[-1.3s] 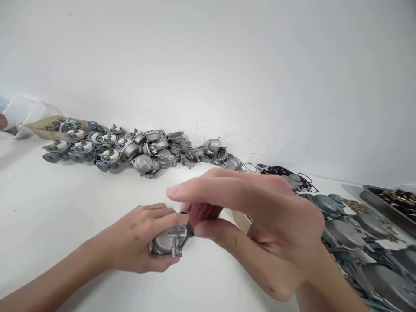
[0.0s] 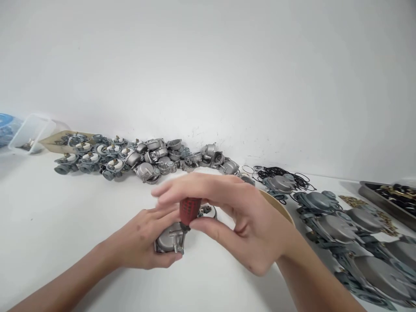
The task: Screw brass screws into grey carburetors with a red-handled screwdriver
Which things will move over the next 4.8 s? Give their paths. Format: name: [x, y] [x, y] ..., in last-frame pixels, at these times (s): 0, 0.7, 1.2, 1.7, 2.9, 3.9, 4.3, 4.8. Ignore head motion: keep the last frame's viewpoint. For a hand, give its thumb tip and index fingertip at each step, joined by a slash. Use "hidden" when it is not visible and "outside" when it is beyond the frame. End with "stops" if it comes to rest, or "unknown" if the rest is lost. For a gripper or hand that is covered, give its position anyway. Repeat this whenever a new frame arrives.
red-handled screwdriver: [188, 212] [200, 221] [197, 216] [181, 208] [174, 229] [185, 209] [218, 219] [224, 255]
grey carburetor with cover: [170, 239] [175, 236] [171, 239] [174, 238] [175, 242] [175, 230] [175, 233] [178, 236]
left hand: [177, 249]/[190, 221] [183, 251]/[189, 214] [171, 258]/[183, 223] [176, 257]/[184, 224] [178, 254]/[182, 229] [182, 247]/[177, 224] [179, 243]/[186, 218] [163, 247]/[187, 230]
right hand: [186, 219]/[159, 205] [207, 221]/[169, 207] [186, 230]/[178, 180] [176, 218]/[157, 175] [184, 224]/[143, 220] [176, 216]/[166, 197] [210, 222]/[208, 203] [235, 267]/[235, 273]

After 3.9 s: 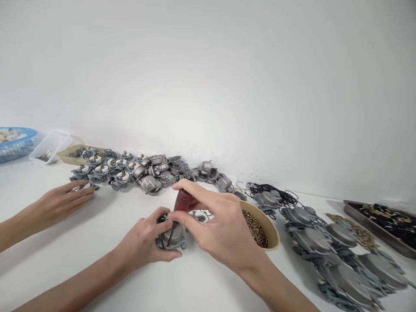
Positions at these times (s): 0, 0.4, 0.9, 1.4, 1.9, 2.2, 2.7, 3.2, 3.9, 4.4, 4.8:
red-handled screwdriver: [181, 207] [201, 211] [211, 253] [193, 250] [192, 259] [190, 266] stops
grey carburetor with cover: [172, 236] [172, 238] [175, 240] [179, 257] [184, 277] outside outside outside outside outside outside
left hand: [178, 251]/[174, 231] [175, 247]/[182, 224] [161, 251]/[183, 234] unknown
right hand: [175, 213]/[169, 198] [198, 215]/[196, 202] [220, 264]/[219, 268] [204, 265]/[195, 255] outside/[178, 258] outside outside outside/[401, 280] [403, 310]/[395, 280] outside/[407, 287] [413, 308]/[404, 281]

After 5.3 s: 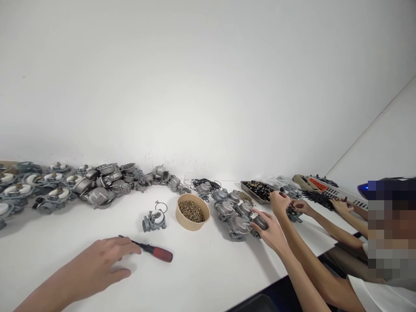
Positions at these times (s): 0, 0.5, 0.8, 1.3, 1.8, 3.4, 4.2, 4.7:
grey carburetor body: hidden hidden outside outside outside hidden [124, 217] [124, 217]
left hand: [125, 268]/[139, 256] [125, 267]/[140, 255] [124, 267]/[139, 255] [124, 267]/[140, 250] [130, 269]/[143, 248] unknown
right hand: [252, 220]/[251, 210] [250, 217]/[249, 208] [255, 207]/[253, 202] [220, 203]/[223, 197] [223, 200]/[226, 197] [155, 221]/[151, 203] [150, 234]/[147, 206] [157, 222]/[154, 201]

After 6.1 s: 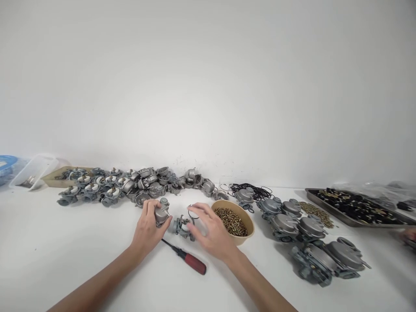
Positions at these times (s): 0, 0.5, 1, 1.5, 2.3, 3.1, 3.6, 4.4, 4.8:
grey carburetor body: [161, 220] [162, 222] [161, 224] [158, 224] [164, 227] [162, 226] [163, 229] stops
silver carburetor bowl cover: [160, 213] [161, 215] [161, 219] [159, 219] [163, 223] stops
left hand: [168, 214]/[162, 209] [167, 220]/[162, 209] [162, 228]/[168, 209] [160, 230]/[167, 209] [166, 234]/[169, 215] [166, 229]/[167, 216] [165, 236]/[165, 216] [165, 240]/[162, 216] [164, 240]/[163, 213]
right hand: [192, 221]/[188, 209] [222, 219]/[216, 223] [225, 219]/[219, 223] [223, 207]/[220, 211] [177, 217]/[174, 223] [175, 219]/[176, 220] [174, 223]/[176, 222] [178, 211]/[174, 212] [220, 212]/[215, 213]

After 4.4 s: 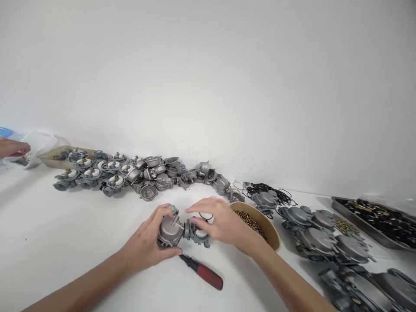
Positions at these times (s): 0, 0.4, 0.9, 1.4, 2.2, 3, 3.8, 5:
red-handled screwdriver: [198, 270] [198, 270] [198, 270] [198, 270] [198, 270] hidden [212, 256] [197, 205]
grey carburetor body: [170, 233] [169, 236] [166, 236] [167, 234] [166, 235] [166, 236] [169, 237] [165, 240]
brass screw: hidden hidden hidden [227, 214] hidden [177, 240] hidden [177, 245]
left hand: [175, 247]/[172, 219] [173, 248]/[174, 216] [170, 241]/[174, 216] [171, 242]/[174, 218] [172, 241]/[175, 218] [171, 244]/[176, 220] [173, 257]/[178, 219] [173, 250]/[177, 224]
right hand: [193, 217]/[188, 217] [239, 219]/[233, 219] [245, 223]/[235, 223] [228, 213]/[231, 214] [181, 279]/[178, 289] [184, 239]/[177, 244] [224, 259]/[219, 258] [210, 197]/[195, 186]

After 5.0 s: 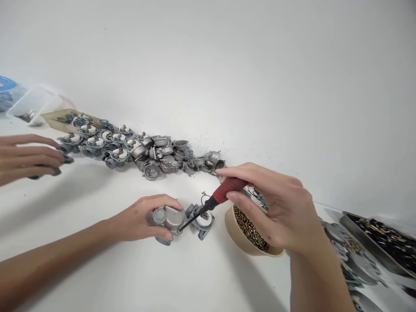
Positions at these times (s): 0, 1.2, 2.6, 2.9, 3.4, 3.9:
red-handled screwdriver: [216, 198] [205, 201] [210, 204] [206, 202] [207, 208] [231, 194]
left hand: [174, 236]/[182, 210] [174, 231]/[180, 210] [174, 231]/[180, 210] [174, 232]/[180, 210] [175, 232]/[182, 210] [163, 212]/[178, 220]
right hand: [232, 190]/[217, 174] [207, 207]/[200, 173] [208, 210]/[198, 179] [207, 211]/[199, 172] [212, 215]/[201, 188] [223, 200]/[243, 162]

